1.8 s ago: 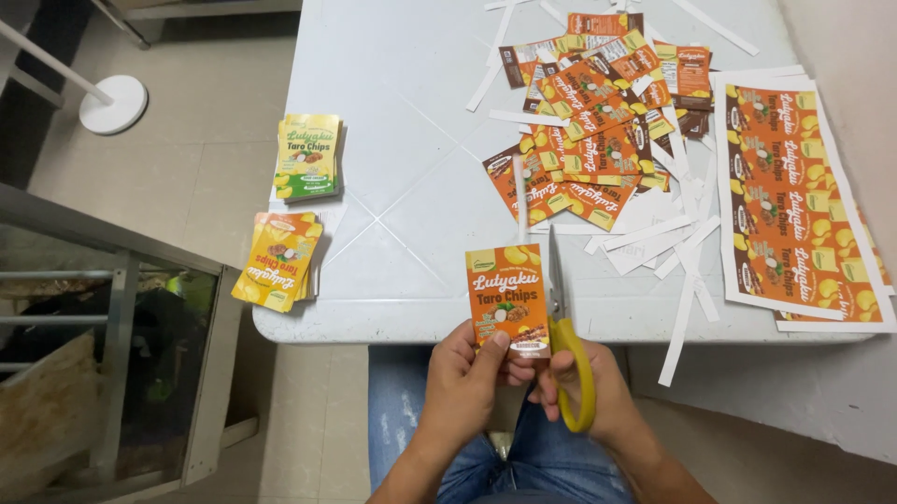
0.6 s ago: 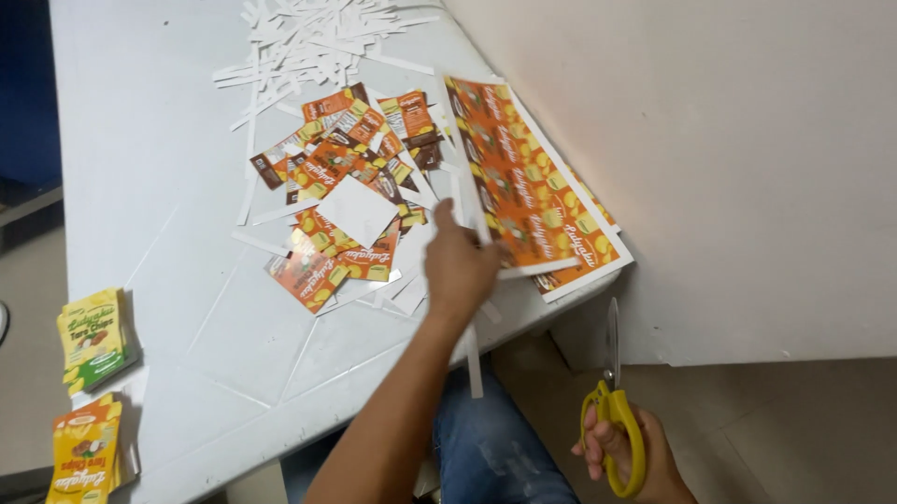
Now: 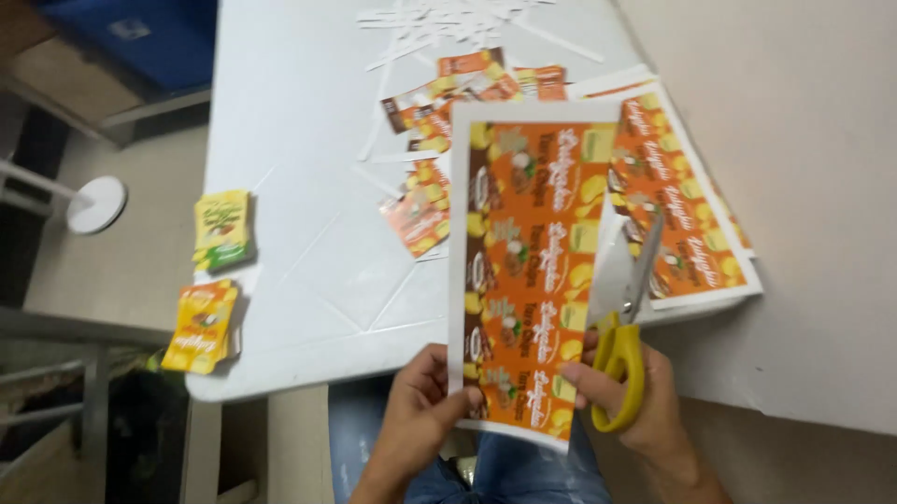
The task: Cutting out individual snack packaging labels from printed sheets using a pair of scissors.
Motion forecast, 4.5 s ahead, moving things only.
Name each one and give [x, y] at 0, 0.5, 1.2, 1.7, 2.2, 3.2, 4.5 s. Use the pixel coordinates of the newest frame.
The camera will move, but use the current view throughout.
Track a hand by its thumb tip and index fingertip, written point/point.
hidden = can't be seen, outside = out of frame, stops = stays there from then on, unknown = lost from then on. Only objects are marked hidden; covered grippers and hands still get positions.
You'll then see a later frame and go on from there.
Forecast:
yellow-handled scissors: [624, 333] [527, 286] [457, 389] [518, 289] [483, 286] [438, 380] [440, 382]
printed sheet of four orange labels: [530, 273] [369, 361] [215, 335] [335, 411] [310, 352] [210, 347] [215, 359]
left hand: [482, 394]/[466, 373] [380, 392]/[393, 402] [310, 349]/[320, 357] [321, 437]/[300, 441] [389, 389]/[408, 366] [285, 362]/[294, 390] [286, 372]/[294, 369]
right hand: [562, 367]/[577, 346] [497, 335]/[507, 308] [453, 428]/[447, 414] [474, 347]/[483, 320] [427, 312]/[439, 293] [433, 420]/[429, 406] [435, 422]/[433, 417]

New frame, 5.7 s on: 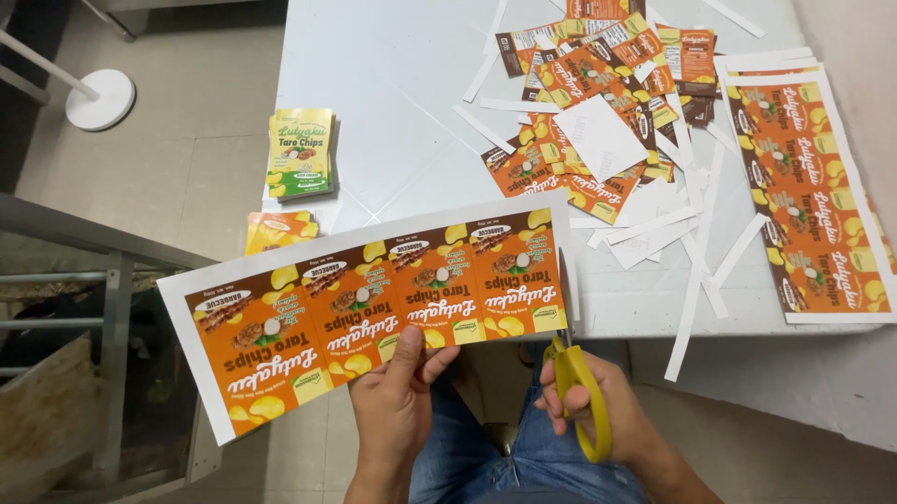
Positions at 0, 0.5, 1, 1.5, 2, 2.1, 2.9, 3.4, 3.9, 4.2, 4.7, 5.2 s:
yellow-handled scissors: [570, 356] [570, 356] [580, 357] [582, 352] [588, 351] [587, 351] [617, 276] [576, 312] [561, 346] stops
printed sheet of four orange labels: [385, 305] [385, 302] [394, 322] [395, 325] [401, 337] [400, 337] [435, 209] [414, 155] [435, 144] [430, 151] stops
left hand: [412, 334]/[421, 357] [413, 331]/[414, 330] [419, 347]/[428, 362] [424, 350]/[432, 357] [427, 361]/[426, 355] [426, 362]/[418, 347] [419, 258]/[388, 230] [420, 246]/[401, 209] [414, 235]/[399, 194] [414, 239]/[398, 198] stops
right hand: [579, 399]/[542, 385] [559, 387]/[547, 387] [582, 393]/[544, 381] [568, 384]/[550, 379] [585, 384]/[552, 377] [587, 385]/[553, 378] [553, 306]/[563, 308] [620, 330]/[537, 344] [580, 393]/[535, 372] stops

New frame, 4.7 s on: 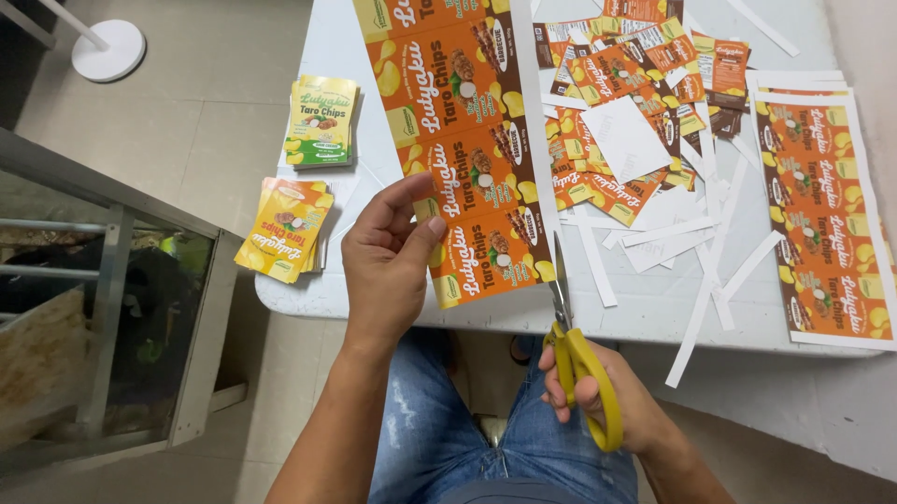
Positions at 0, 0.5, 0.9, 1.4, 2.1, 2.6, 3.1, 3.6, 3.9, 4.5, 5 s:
yellow-handled scissors: [570, 344] [570, 345] [569, 345] [568, 346] [575, 354] [575, 355] [582, 358] [580, 356] [583, 358] [590, 358] [590, 360]
printed sheet of four orange labels: [462, 133] [464, 134] [463, 135] [457, 135] [475, 158] [477, 168] [493, 183] [493, 184] [498, 193] [505, 217] [502, 231]
left hand: [439, 221]/[427, 179] [439, 223]/[427, 180] [439, 223]/[427, 181] [439, 226]/[424, 182] [452, 250]/[443, 207] [455, 257]/[445, 214] [465, 275]/[456, 230] [465, 276]/[457, 230] [468, 281]/[460, 237] [475, 305]/[469, 258] [487, 321]/[477, 256]
right hand: [592, 391]/[540, 369] [591, 392]/[539, 370] [582, 388]/[542, 374] [561, 386]/[548, 380] [586, 398]/[546, 384] [566, 392]/[548, 386] [580, 395]/[547, 381] [573, 392]/[549, 382] [571, 391]/[553, 389] [575, 392]/[556, 392] [564, 387]/[570, 397]

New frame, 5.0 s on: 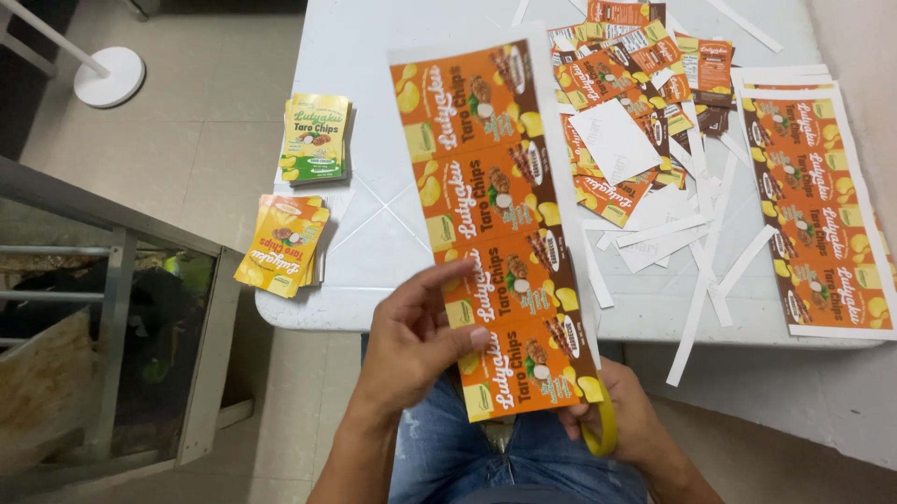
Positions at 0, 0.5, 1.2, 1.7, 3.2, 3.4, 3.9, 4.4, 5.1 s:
yellow-handled scissors: [590, 360] [592, 361] [591, 361] [594, 360] [602, 363] [602, 364] [603, 363] [606, 359] [609, 355]
printed sheet of four orange labels: [495, 235] [511, 262] [511, 262] [524, 295] [540, 333] [540, 333] [539, 335] [541, 363] [548, 380]
left hand: [483, 325]/[472, 262] [491, 290]/[492, 257] [491, 293]/[491, 257] [502, 322]/[505, 283] [513, 304]/[514, 270] [514, 305]/[515, 270] [514, 311]/[513, 275] [520, 335]/[518, 299] [527, 353]/[527, 316]
right hand: [565, 388]/[571, 399] [553, 415]/[547, 382] [550, 410]/[542, 375] [550, 411]/[546, 373] [560, 409]/[552, 370] [561, 400]/[552, 373] [558, 406]/[550, 374] [562, 394]/[554, 361] [571, 370]/[557, 351]

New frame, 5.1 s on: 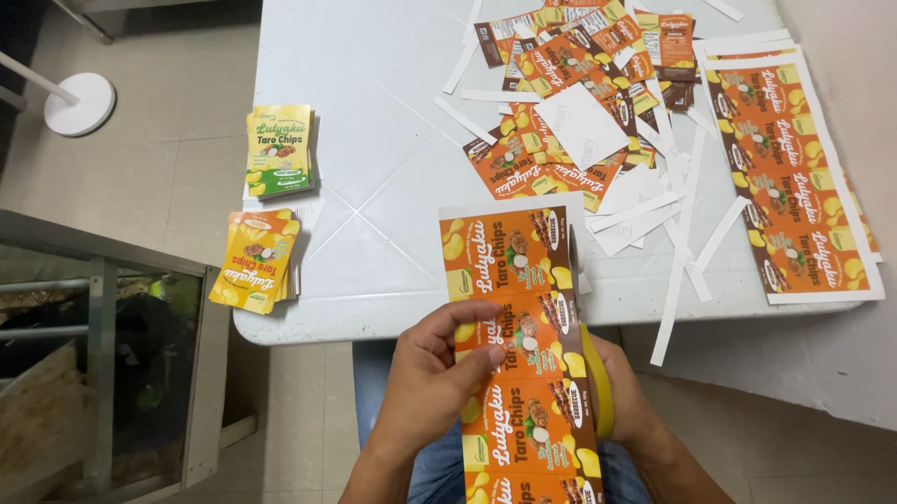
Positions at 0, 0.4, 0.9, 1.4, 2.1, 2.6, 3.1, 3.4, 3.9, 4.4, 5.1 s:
yellow-handled scissors: [589, 343] [590, 342] [590, 334] [596, 275] [642, 209] [624, 258] [589, 352] [588, 342] stops
printed sheet of four orange labels: [524, 375] [525, 378] [526, 390] [529, 339] [493, 274] [470, 243] [382, 236] [382, 248] [388, 254] stops
left hand: [501, 349]/[499, 312] [503, 352]/[500, 314] [506, 363]/[504, 325] [511, 308]/[508, 265] [424, 281]/[437, 238] [479, 280]/[481, 269] [397, 270]/[411, 275] [397, 285]/[411, 295] [401, 291]/[414, 299] stops
right hand: [552, 362]/[538, 343] [548, 367]/[537, 349] [553, 354]/[537, 339] [559, 289]/[545, 297] [568, 242]/[576, 213] [545, 276]/[565, 269] [611, 406]/[552, 366] [609, 399]/[553, 361] stops

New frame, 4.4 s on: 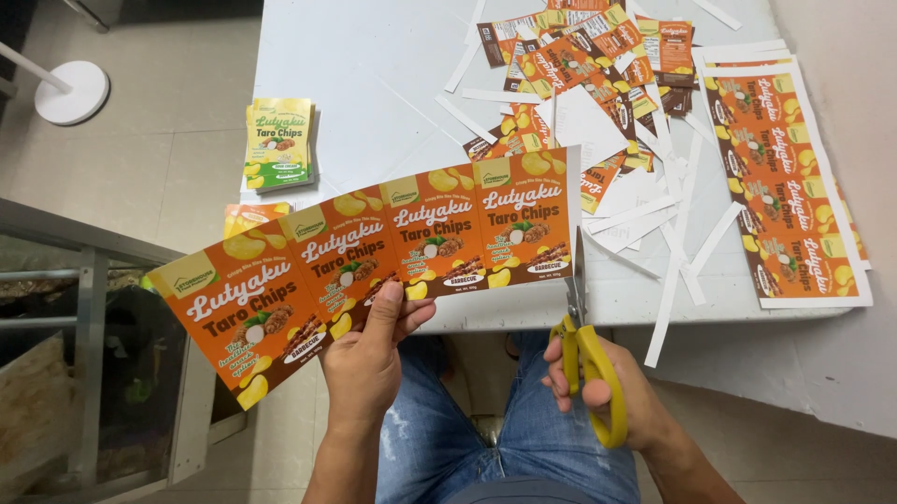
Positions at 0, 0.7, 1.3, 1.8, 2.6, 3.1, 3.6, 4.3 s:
yellow-handled scissors: [583, 340] [582, 340] [580, 338] [580, 340] [588, 330] [595, 329] [598, 322] [592, 294]
printed sheet of four orange labels: [385, 249] [386, 252] [385, 251] [393, 259] [399, 279] [404, 291] [405, 290] [397, 272]
left hand: [396, 286]/[410, 294] [398, 289]/[410, 296] [399, 289]/[411, 296] [403, 295]/[417, 304] [407, 314]/[422, 316] [411, 323]/[427, 326] [412, 325]/[427, 323] [408, 307]/[418, 310]
right hand: [606, 396]/[547, 360] [604, 396]/[547, 362] [578, 377]/[553, 368] [585, 378]/[550, 368] [586, 372]/[554, 358] [597, 367]/[551, 352] [594, 358]/[556, 346] [625, 308]/[557, 328]

